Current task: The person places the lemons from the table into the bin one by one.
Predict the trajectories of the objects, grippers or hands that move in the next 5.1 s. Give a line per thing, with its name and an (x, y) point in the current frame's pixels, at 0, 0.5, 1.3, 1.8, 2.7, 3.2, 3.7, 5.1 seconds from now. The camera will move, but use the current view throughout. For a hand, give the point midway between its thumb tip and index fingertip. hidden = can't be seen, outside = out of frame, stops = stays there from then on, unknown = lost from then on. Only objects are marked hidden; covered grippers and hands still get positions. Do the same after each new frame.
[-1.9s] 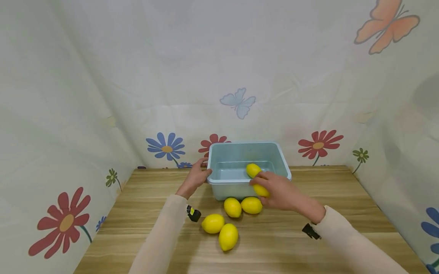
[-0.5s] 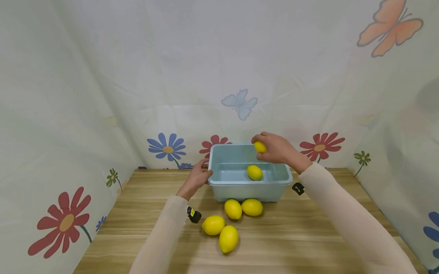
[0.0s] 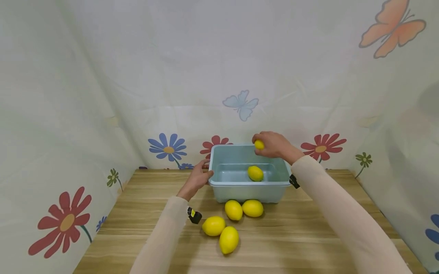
yellow lemon: (260, 145) (257, 150) (269, 177) stops
right hand: (249, 148) (246, 153) (250, 155) (252, 154) (271, 157) (281, 161) stops

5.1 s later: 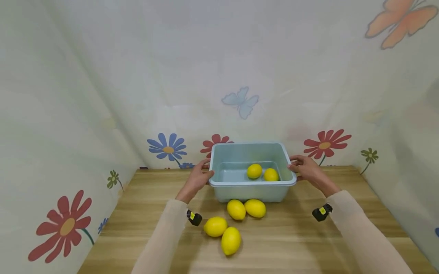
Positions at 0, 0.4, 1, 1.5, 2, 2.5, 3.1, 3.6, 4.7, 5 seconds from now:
yellow lemon: (231, 241) (231, 241) (231, 241) (231, 241) (232, 240) (233, 241) (233, 248) (233, 238) (226, 184) (230, 172)
left hand: (209, 164) (202, 164) (213, 203) (229, 226) (235, 235) (236, 240) (237, 250) (236, 242) (228, 186) (231, 174)

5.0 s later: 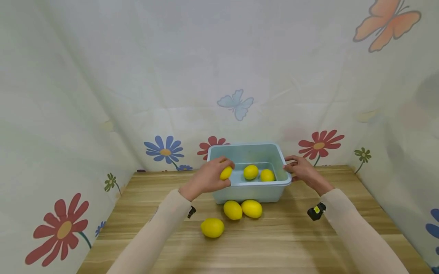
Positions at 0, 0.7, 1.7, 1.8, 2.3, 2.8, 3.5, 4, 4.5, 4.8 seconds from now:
yellow lemon: (226, 173) (230, 157) (229, 160) (229, 160) (231, 174) stops
left hand: (227, 174) (232, 159) (232, 161) (232, 161) (233, 159) (234, 159) (226, 168) (218, 176) (218, 190) (221, 209)

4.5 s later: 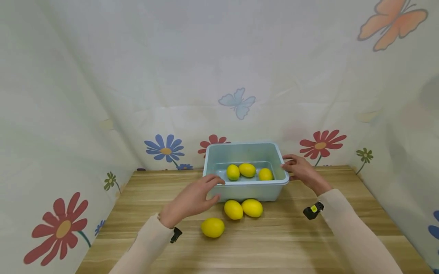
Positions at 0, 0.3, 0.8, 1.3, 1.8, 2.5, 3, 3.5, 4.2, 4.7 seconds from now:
yellow lemon: (213, 228) (213, 228) (214, 228) (216, 229) (216, 226) (215, 198) (213, 185) (218, 168) (222, 148) (224, 146)
left hand: (219, 190) (222, 209) (221, 224) (220, 230) (219, 226) (219, 199) (217, 185) (223, 168) (224, 148) (225, 147)

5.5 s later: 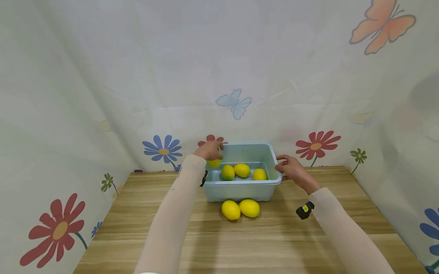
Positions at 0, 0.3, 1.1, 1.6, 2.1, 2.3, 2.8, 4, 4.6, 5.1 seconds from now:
yellow lemon: (214, 161) (222, 180) stops
yellow lemon: (231, 210) (231, 210) (231, 210) (231, 210) (231, 210) (231, 210) (231, 211) (232, 215) (230, 224) (229, 220)
left hand: (219, 153) (218, 152) (217, 158) (221, 172) (225, 189) (226, 196) (233, 206) (232, 216) (230, 225) (230, 220)

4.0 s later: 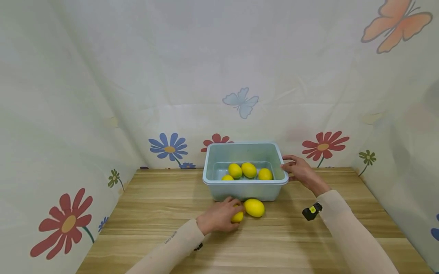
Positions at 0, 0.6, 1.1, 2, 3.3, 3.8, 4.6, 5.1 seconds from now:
yellow lemon: (237, 215) (235, 223) (234, 219) (229, 192) (224, 150) (225, 148) (223, 157) (226, 175)
left hand: (237, 215) (235, 224) (235, 219) (230, 193) (225, 153) stops

